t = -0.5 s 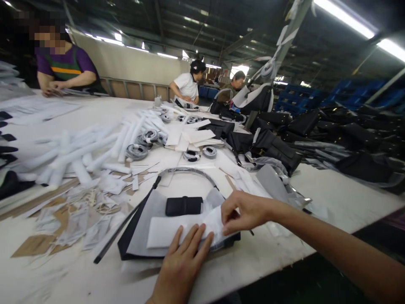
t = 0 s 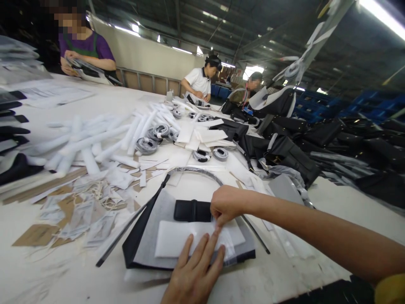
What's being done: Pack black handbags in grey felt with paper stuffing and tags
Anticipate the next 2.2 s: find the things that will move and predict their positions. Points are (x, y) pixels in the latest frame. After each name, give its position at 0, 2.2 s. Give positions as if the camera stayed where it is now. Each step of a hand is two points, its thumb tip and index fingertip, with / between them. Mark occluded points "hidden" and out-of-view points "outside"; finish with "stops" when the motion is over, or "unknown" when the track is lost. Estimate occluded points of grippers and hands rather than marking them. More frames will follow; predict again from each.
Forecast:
left hand: (219, 268)/(224, 249) outside
right hand: (217, 232)/(220, 220) (51, 173)/(46, 176)

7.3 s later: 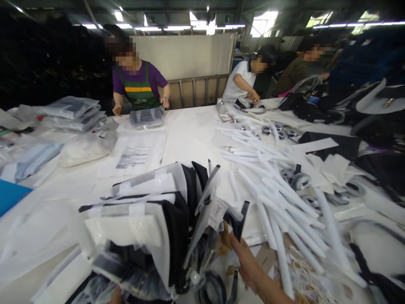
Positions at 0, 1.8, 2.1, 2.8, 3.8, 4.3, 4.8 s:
black handbag wrapped in grey felt with white pad: (387, 274) (387, 274) (387, 274) (387, 274) (370, 274) (345, 275) (325, 275)
pile of felt-wrapped black handbags: (155, 232) (257, 187) stops

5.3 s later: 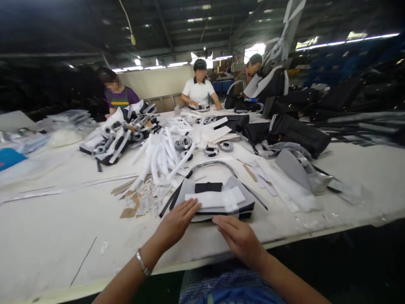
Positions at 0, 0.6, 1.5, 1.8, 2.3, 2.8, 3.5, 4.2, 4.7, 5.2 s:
black handbag wrapped in grey felt with white pad: (212, 198) (214, 199) (219, 193) (221, 192) (211, 181) (211, 182) (209, 180) (226, 176) (229, 196) (225, 195)
left hand: (188, 216)/(201, 207) (191, 213)/(200, 204) (195, 217)/(209, 207) (199, 222)/(207, 205) (194, 203)/(192, 187) (194, 204)/(193, 188) (192, 203)/(191, 188) (203, 202)/(208, 191) (219, 220)/(230, 212) (221, 224)/(229, 215)
right hand: (220, 230)/(211, 221) (215, 227)/(210, 225) (219, 221)/(217, 218) (220, 221)/(217, 219) (276, 187)/(269, 182) (282, 180)/(286, 181) (233, 202)/(234, 187) (224, 212)/(216, 204) (220, 175)/(219, 174) (208, 170)/(210, 170)

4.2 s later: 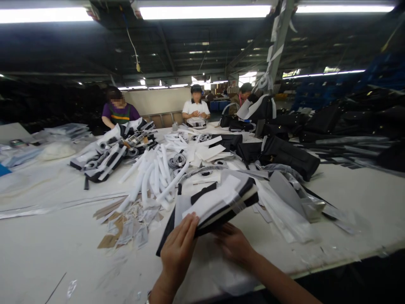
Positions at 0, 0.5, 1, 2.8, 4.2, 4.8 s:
black handbag wrapped in grey felt with white pad: (214, 203) (219, 226) (226, 229) stops
left hand: (191, 231)/(196, 218) (208, 253)/(219, 242) (210, 258)/(219, 246) (209, 259)/(219, 248) (209, 259)/(220, 246) (211, 263)/(218, 250)
right hand: (214, 241)/(206, 232) (211, 197)/(211, 196) (200, 190)/(203, 190) (200, 196)/(201, 196) (204, 226)/(201, 229) (203, 237)/(201, 241)

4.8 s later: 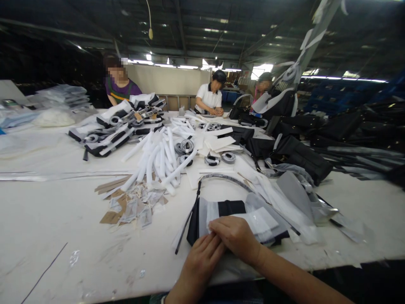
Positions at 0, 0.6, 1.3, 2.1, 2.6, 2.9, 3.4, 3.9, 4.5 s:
right hand: (214, 228)/(210, 231) (225, 242)/(217, 239) (225, 216)/(220, 210) (222, 216)/(215, 211) (241, 282)/(228, 277) (240, 293)/(225, 289) (224, 217)/(218, 206) (214, 209)/(208, 207) (231, 292)/(220, 287)

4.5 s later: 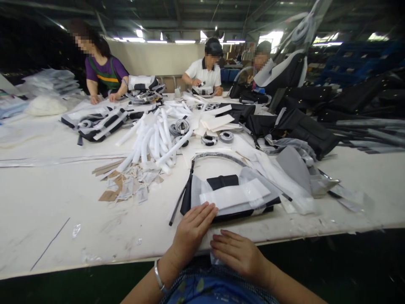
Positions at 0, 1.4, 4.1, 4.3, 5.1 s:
black handbag wrapped in grey felt with white pad: (228, 194) (228, 194) hidden hidden (215, 194)
right hand: (221, 254)/(211, 251) (208, 202)/(211, 201) (374, 215)/(360, 208) (365, 223)/(340, 218) (211, 207)/(217, 202)

